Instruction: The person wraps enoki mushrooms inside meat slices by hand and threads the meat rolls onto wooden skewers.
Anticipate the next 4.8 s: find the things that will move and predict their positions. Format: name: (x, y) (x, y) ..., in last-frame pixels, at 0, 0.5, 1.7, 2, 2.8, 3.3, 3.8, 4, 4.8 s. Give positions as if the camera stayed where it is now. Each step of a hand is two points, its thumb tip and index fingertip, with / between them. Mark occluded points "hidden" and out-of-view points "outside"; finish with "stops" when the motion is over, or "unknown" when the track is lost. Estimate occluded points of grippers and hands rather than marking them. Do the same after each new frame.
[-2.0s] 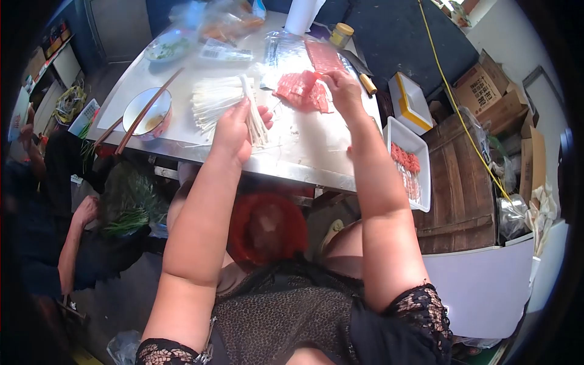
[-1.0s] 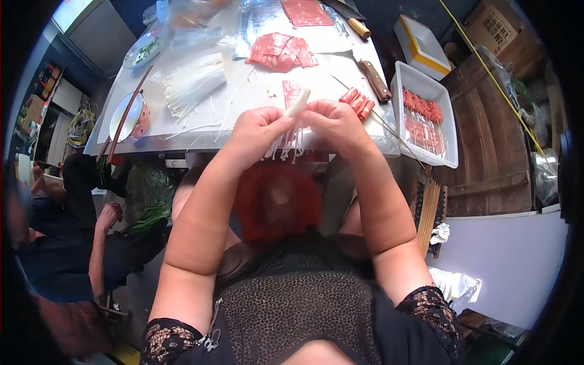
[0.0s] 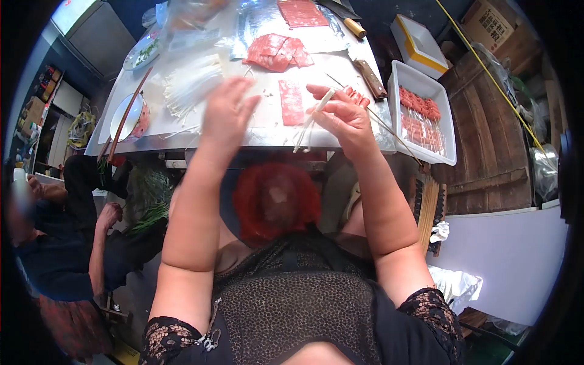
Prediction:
bunch of enoki mushrooms: (245, 109) (221, 110) stops
small tuft of enoki mushrooms: (314, 117) (294, 129) (292, 139) (308, 112) (296, 108) (289, 109) stops
left hand: (255, 97)/(248, 82) (300, 119)/(305, 132) (294, 118)/(304, 127) (294, 112)/(303, 122) (290, 115)/(290, 115) (288, 116)/(288, 105) stops
right hand: (316, 116)/(309, 113) (311, 122)/(304, 112) (301, 122)/(297, 125) (300, 118)/(294, 112) (295, 111)/(299, 111) (296, 117)/(300, 115) (296, 114)/(299, 115) (293, 119)/(296, 112) (301, 110)/(302, 108)

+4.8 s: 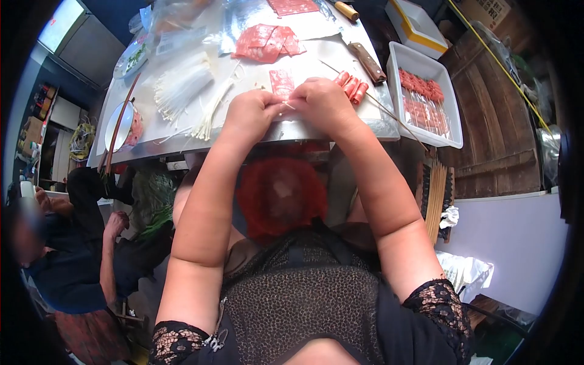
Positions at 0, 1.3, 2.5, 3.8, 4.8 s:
thin meat slice: (282, 87) (284, 97) (284, 103) stops
left hand: (284, 108)/(280, 101) (287, 119)/(279, 117) (276, 132)/(279, 122) (265, 112)/(264, 110) (276, 121)/(275, 117)
right hand: (295, 101)/(296, 99) (295, 118)/(296, 114) (289, 124)/(293, 119) (286, 116)/(292, 111) (289, 115)/(290, 110)

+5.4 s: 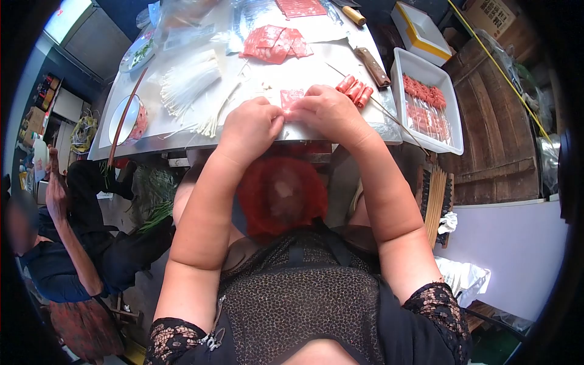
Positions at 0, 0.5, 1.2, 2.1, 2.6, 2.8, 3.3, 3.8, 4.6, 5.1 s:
left hand: (280, 118)/(278, 118) (280, 114)/(277, 115) (278, 120)/(281, 110) (234, 100)/(253, 86) (290, 121)/(285, 113) (290, 115)/(286, 110) (253, 112)/(253, 103) (289, 111)/(287, 103) (290, 116)/(287, 106) (284, 107)/(275, 83)
right hand: (294, 115)/(297, 111) (294, 116)/(297, 111) (295, 116)/(297, 111) (293, 117)/(297, 112) (298, 115)/(298, 107) (298, 116)/(298, 103) (299, 114)/(300, 109) (300, 102)/(300, 94) (298, 111)/(297, 104) (294, 104)/(293, 86)

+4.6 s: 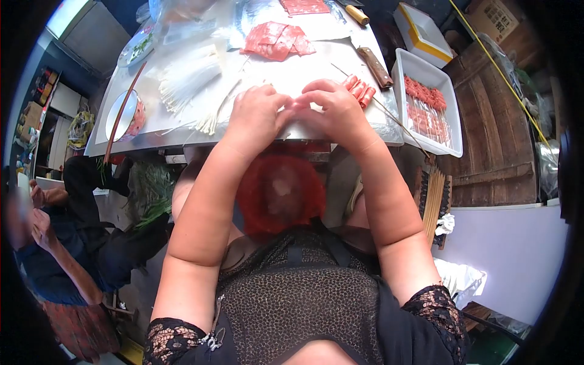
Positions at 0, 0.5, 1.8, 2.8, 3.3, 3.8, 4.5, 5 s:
thin meat slice: (297, 105) (288, 98) (263, 89) (262, 89) (266, 85) (308, 147) (291, 185) (295, 179)
wooden skewer with meat rolls: (363, 93) (363, 93) (323, 128) (289, 121) (285, 101) (319, 183) (296, 212) (306, 209)
left hand: (292, 114)/(289, 104) (286, 105)/(277, 81) (262, 93)/(258, 90) (264, 92)/(253, 93) (254, 83)/(256, 80) (293, 140)/(317, 155) (302, 210)/(306, 169) (312, 225)/(309, 167)
right hand: (300, 109)/(300, 102) (296, 103)/(295, 84) (355, 151)/(348, 139) (324, 136)/(317, 127) (320, 122)/(314, 112) (413, 192)/(415, 176) (423, 226)/(424, 226) (439, 224)/(438, 226)

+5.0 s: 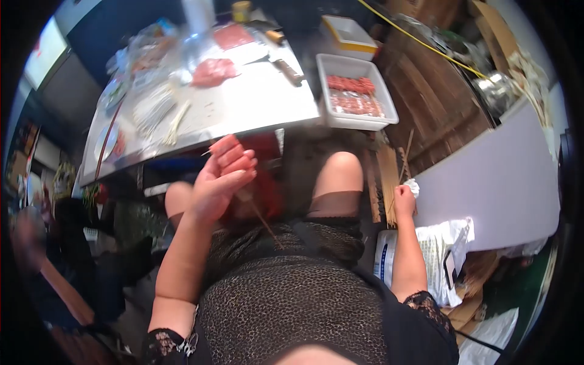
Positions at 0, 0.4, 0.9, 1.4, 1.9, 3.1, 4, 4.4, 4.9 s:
thin meat slice: (224, 145) (185, 125) (168, 130) (172, 125) (175, 122) (211, 144) (238, 135) (240, 123) (356, 68)
wooden skewer with meat rolls: (237, 167) (206, 142) (191, 141) (198, 137) (204, 137) (237, 161) (259, 151) (258, 142) (363, 81)
plain wooden skewer: (406, 162) (257, 169) (247, 170) (251, 167) (245, 163) (264, 174) (279, 170) (281, 157) (370, 91)
left hand: (241, 174)/(235, 139) (199, 138)/(200, 120) (179, 135)/(183, 122) (196, 136)/(190, 117) (201, 137)/(196, 116) (213, 140)/(225, 129) (223, 148)/(228, 144) (215, 133)/(226, 132) (219, 122)/(222, 117)
right hand: (397, 187)/(398, 190) (295, 200)/(282, 183) (294, 203)/(282, 190) (298, 204)/(290, 191) (287, 203)/(279, 191) (286, 197)/(279, 183) (286, 190)/(281, 190) (295, 182)/(287, 173) (368, 102)/(367, 96)

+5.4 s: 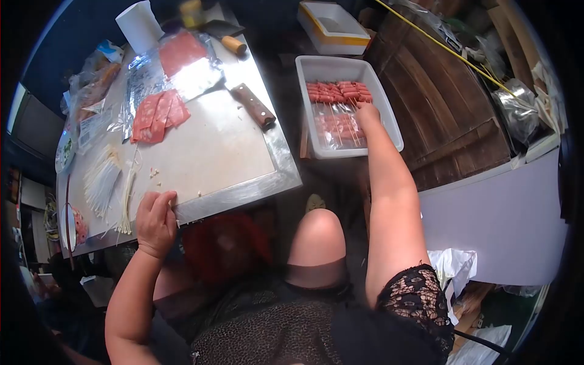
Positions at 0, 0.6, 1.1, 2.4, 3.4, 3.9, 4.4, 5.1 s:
bunch of enoki mushrooms: (127, 203) (127, 203) (127, 203) (143, 198) (154, 204) (148, 198) (123, 199) (108, 221)
small tuft of enoki mushrooms: hidden hidden hidden hidden hidden (179, 215) (178, 198) (165, 212)
left hand: (167, 206)/(172, 195) (167, 206)/(172, 195) (168, 205)/(168, 199) (137, 179)/(151, 179) (163, 202)/(171, 201) (158, 199)/(165, 199) (123, 193)/(115, 185) (159, 208)/(174, 213)
right hand: (358, 109)/(355, 102) (363, 111)/(361, 111) (260, 105)/(256, 92) (156, 175)/(159, 167) (165, 193)/(170, 192) (163, 191)/(169, 194) (172, 189)/(176, 191) (169, 202)/(161, 190)

